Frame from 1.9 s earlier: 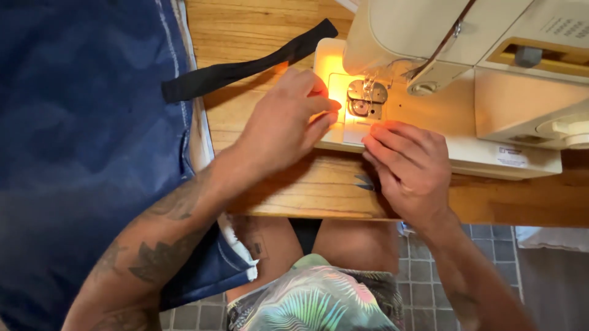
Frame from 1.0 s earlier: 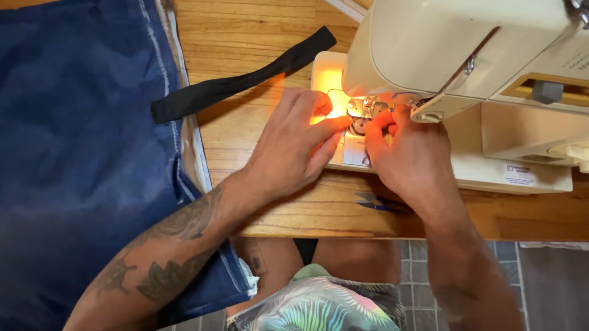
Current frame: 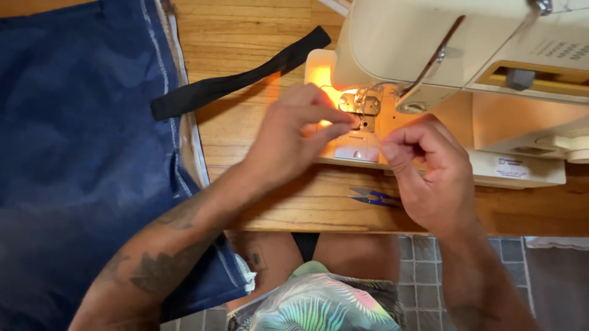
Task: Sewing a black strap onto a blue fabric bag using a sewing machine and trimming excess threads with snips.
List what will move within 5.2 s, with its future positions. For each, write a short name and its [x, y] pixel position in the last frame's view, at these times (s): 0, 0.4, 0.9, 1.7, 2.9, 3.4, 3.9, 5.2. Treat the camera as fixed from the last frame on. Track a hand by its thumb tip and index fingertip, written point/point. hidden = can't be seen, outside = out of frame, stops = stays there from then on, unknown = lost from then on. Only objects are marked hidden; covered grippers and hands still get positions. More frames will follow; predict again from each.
left hand: [350, 127]/[354, 121] [363, 169]/[371, 142] [348, 118]/[341, 108] [329, 102]/[321, 103] [332, 113]/[304, 118] [320, 97]/[313, 97] [299, 94]/[294, 97] [292, 90]/[292, 97]
right hand: [386, 141]/[388, 148] [376, 164]/[377, 174] [339, 209]/[333, 191] [357, 122]/[367, 116] [336, 216]/[339, 213] [360, 159]/[370, 147] [365, 134]/[371, 126] [365, 144]/[374, 125]

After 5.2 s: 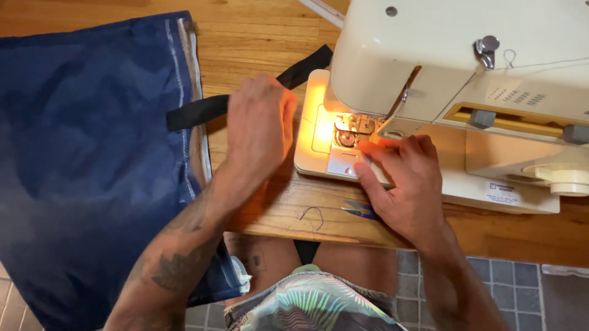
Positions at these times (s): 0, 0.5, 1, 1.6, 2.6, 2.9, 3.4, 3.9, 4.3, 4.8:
metal bobbin cover plate: [343, 163] [345, 162] [341, 159] [344, 144] [349, 143] stops
thin sewing machine thread: hidden hidden hidden hidden hidden hidden hidden [348, 142] [352, 148] [367, 122]
left hand: [291, 108]/[290, 114] [331, 124]/[314, 108] [323, 119]/[316, 109] [323, 118]/[312, 115] [281, 163]/[287, 168] [202, 202]/[228, 215] [291, 193]/[290, 185] [318, 203]/[320, 206] [321, 217]/[323, 225] [326, 216]/[329, 221]
right hand: [354, 163]/[363, 145] [341, 185]/[347, 163] [340, 184]/[346, 158] [327, 186]/[355, 139] [391, 208]/[407, 181] [379, 210]/[390, 182] [368, 208]/[374, 185] [357, 152]/[351, 143] [363, 154]/[354, 150] [366, 126]/[362, 136]

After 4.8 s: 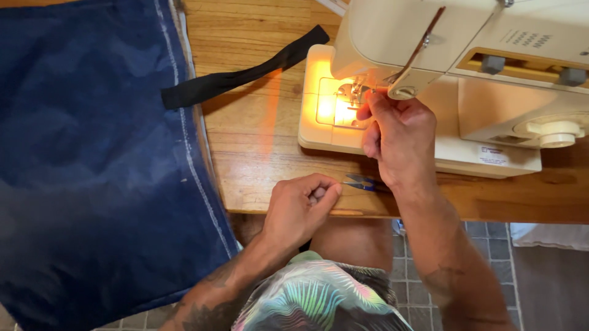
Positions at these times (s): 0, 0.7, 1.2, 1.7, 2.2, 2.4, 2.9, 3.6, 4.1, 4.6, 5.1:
blue thread snips: [368, 184] [368, 184] [368, 184] [368, 184] [368, 184] [368, 184] [368, 184] [368, 184] [370, 185] [415, 182] [491, 204]
thin sewing machine thread: [372, 90] [380, 94] [380, 103] [366, 152] [347, 172] [370, 170] [372, 176] [356, 163] [363, 162] [368, 166] [364, 162]
left hand: [334, 188]/[337, 193] [334, 190]/[336, 197] [335, 192]/[339, 196] [316, 177]/[319, 176] [326, 174]/[329, 169] [308, 157]/[310, 157] [356, 190]/[363, 189] [350, 158]/[353, 150] [357, 160]/[359, 162] [361, 164]/[361, 172] [360, 161]/[357, 173]
right hand: [371, 95]/[367, 105] [378, 97]/[374, 107] [383, 104]/[376, 112] [363, 155]/[362, 151] [348, 180]/[350, 171] [365, 174]/[375, 167] [374, 169]/[382, 166] [359, 190]/[364, 189] [383, 193]/[387, 181] [421, 193]/[417, 182] [484, 210]/[482, 192]

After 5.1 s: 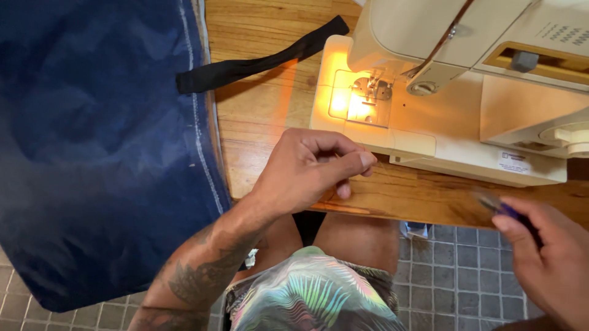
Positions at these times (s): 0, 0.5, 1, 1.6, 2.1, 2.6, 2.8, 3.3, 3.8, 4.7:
blue thread snips: [509, 214] [423, 182] [435, 204] [446, 198] [454, 194] stops
thin sewing machine thread: [376, 160] [388, 166] [386, 156] [403, 163] [376, 147] [362, 145] [363, 144] [365, 142] [362, 118] [355, 77]
left hand: [372, 159]/[368, 171] [385, 168]/[384, 180] [382, 157]/[380, 167] [395, 166]/[401, 157] [369, 151]/[375, 146] [357, 147]/[358, 141] [358, 145]/[359, 140] [360, 140]/[361, 141] [356, 117]/[355, 122] [346, 74]/[339, 73]
right hand: [500, 220]/[500, 201] [419, 194]/[419, 169] [434, 211]/[434, 189] [375, 185]/[433, 140] [373, 153]/[380, 151] [366, 151]/[366, 150] [364, 151]/[372, 149] [365, 143]/[370, 140] [368, 129]/[374, 132] [387, 101]/[393, 105]

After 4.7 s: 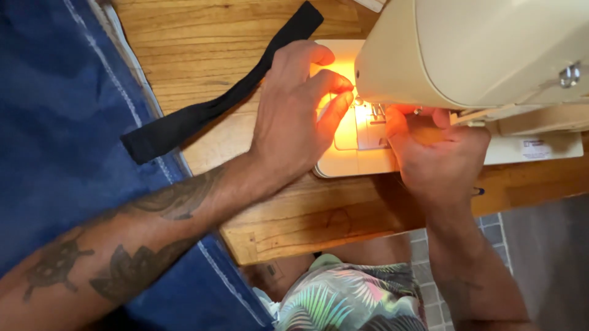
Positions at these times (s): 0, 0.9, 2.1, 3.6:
thin sewing machine thread: [357, 94] [355, 90] [355, 91] [385, 100]
left hand: [343, 92]/[336, 93] [345, 91]/[335, 92] [345, 90]/[338, 91] [387, 98]/[365, 97]
right hand: [395, 111]/[402, 115] [392, 115]/[417, 101] [390, 111]/[415, 97] [391, 102]/[390, 74]

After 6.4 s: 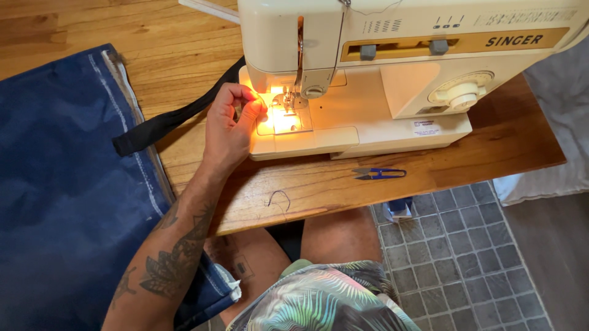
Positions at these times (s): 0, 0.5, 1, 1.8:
left hand: [258, 97]/[252, 98] [258, 100]/[252, 101] [373, 89]/[366, 21] [453, 74]/[446, 80]

